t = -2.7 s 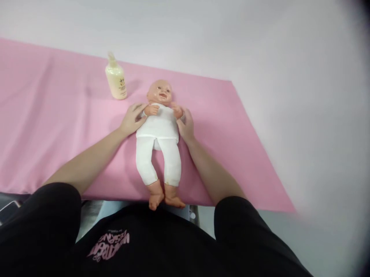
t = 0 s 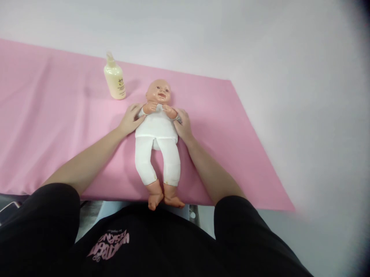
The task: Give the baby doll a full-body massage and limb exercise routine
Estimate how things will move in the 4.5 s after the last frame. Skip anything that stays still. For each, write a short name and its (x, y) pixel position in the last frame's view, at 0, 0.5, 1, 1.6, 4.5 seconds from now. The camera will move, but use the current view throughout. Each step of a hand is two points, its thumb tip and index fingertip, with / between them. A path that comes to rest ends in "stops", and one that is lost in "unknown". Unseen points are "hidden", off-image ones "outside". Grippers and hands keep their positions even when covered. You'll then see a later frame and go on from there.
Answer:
left hand: (147, 116)/(147, 104) (141, 110)/(140, 99) (118, 99)/(124, 99) (121, 99)/(124, 102) (135, 105)/(131, 95)
right hand: (173, 120)/(170, 109) (177, 114)/(181, 104) (196, 114)/(202, 107) (194, 111)/(202, 100) (185, 112)/(195, 99)

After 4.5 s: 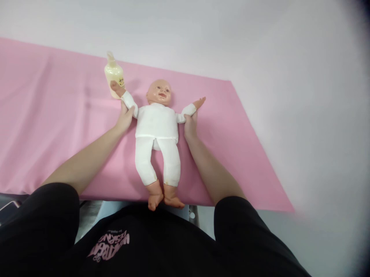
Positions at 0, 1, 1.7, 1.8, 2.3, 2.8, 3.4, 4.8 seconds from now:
left hand: (135, 105)/(132, 95) (140, 110)/(137, 103) (138, 111)/(138, 107) (138, 111)/(138, 108) (139, 111)/(138, 108) (141, 111)/(139, 100) (149, 119)/(144, 108) (142, 111)/(136, 92)
right hand: (185, 112)/(196, 99) (178, 111)/(180, 107) (179, 111)/(179, 109) (179, 112)/(179, 109) (179, 112)/(180, 109) (178, 116)/(185, 105) (174, 117)/(183, 105) (178, 114)/(189, 98)

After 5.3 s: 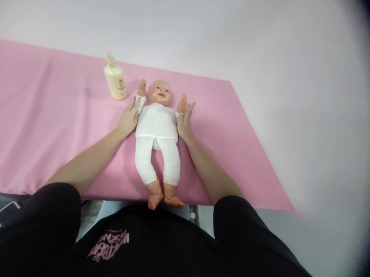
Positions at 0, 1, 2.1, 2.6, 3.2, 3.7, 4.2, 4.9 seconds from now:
left hand: (141, 111)/(141, 98) (141, 113)/(137, 103) (144, 114)/(133, 92) (150, 123)/(145, 117) (149, 122)/(144, 117) (147, 122)/(144, 117) (149, 122)/(144, 113) (142, 112)/(138, 100)
right hand: (179, 113)/(193, 100) (176, 114)/(181, 106) unknown

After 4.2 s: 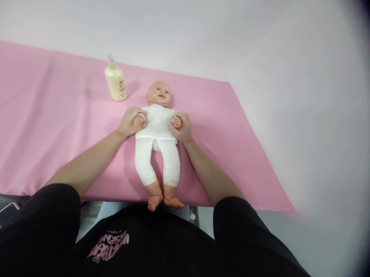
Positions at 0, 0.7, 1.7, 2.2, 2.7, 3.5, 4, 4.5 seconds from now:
left hand: (149, 123)/(144, 114) (142, 113)/(138, 101) (148, 118)/(138, 97) (149, 124)/(145, 117) stops
right hand: (169, 123)/(173, 118) (177, 115)/(181, 104) (176, 116)/(199, 101) (169, 123)/(170, 121) stops

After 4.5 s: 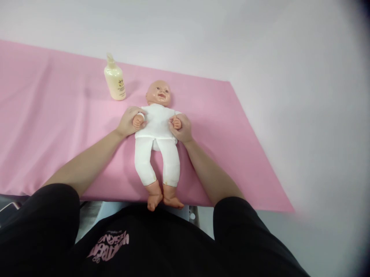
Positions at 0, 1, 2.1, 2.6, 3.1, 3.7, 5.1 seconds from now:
left hand: (148, 122)/(145, 116) (148, 123)/(145, 116) (148, 123)/(145, 116) (148, 123)/(145, 116) (148, 122)/(145, 116) (147, 122)/(145, 116) (140, 112)/(135, 104)

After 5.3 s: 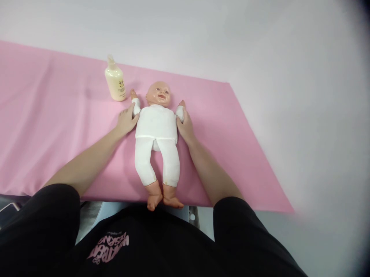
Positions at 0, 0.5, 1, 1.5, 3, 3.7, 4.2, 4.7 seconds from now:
left hand: (141, 114)/(135, 103) (147, 119)/(136, 96) (148, 123)/(145, 111) (148, 124)/(145, 111) (142, 113)/(136, 98) (140, 114)/(138, 103) (148, 122)/(144, 106) (149, 125)/(146, 116)
right hand: (175, 115)/(182, 107) (172, 117)/(188, 101) (169, 123)/(172, 118) (169, 124)/(172, 120) (177, 114)/(183, 103) (175, 116)/(180, 103) (172, 118)/(187, 101) (168, 123)/(170, 120)

